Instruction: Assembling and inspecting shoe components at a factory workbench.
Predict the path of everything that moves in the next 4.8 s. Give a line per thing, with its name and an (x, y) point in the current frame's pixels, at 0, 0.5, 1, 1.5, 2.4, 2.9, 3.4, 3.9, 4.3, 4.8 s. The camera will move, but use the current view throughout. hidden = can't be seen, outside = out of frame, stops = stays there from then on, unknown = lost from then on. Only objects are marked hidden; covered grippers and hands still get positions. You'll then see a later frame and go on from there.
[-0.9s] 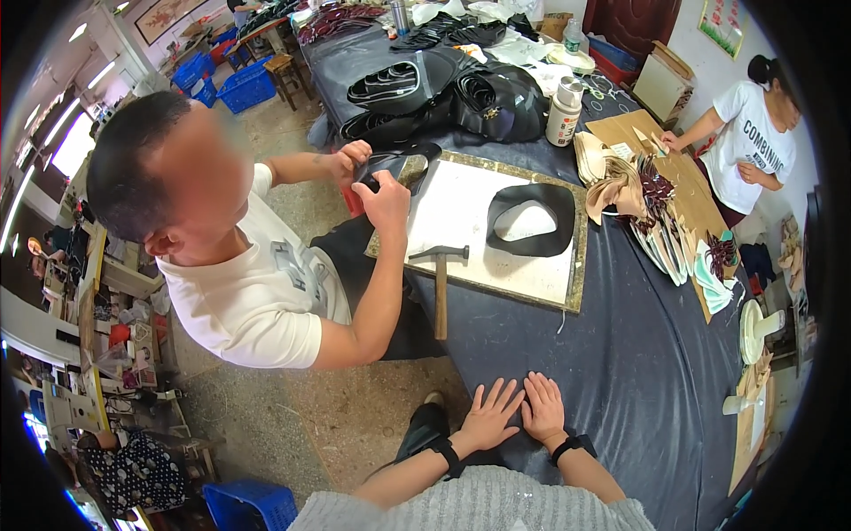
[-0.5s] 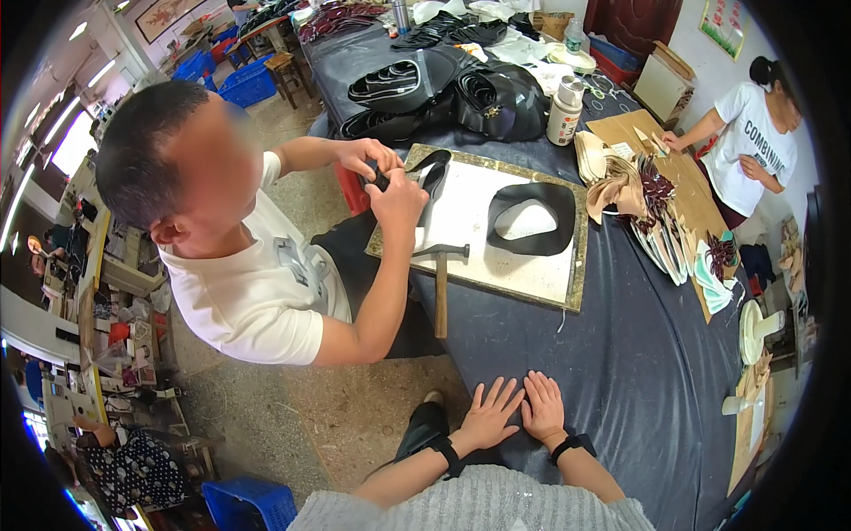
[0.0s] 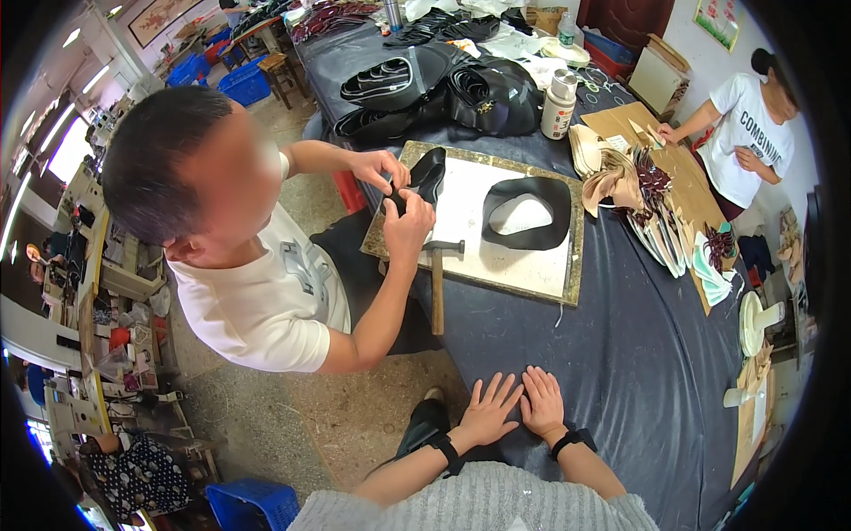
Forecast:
black leather shoe upper: (527, 214) (527, 214) (527, 214) (527, 214) (527, 214) (465, 188) (478, 179) (444, 163) stops

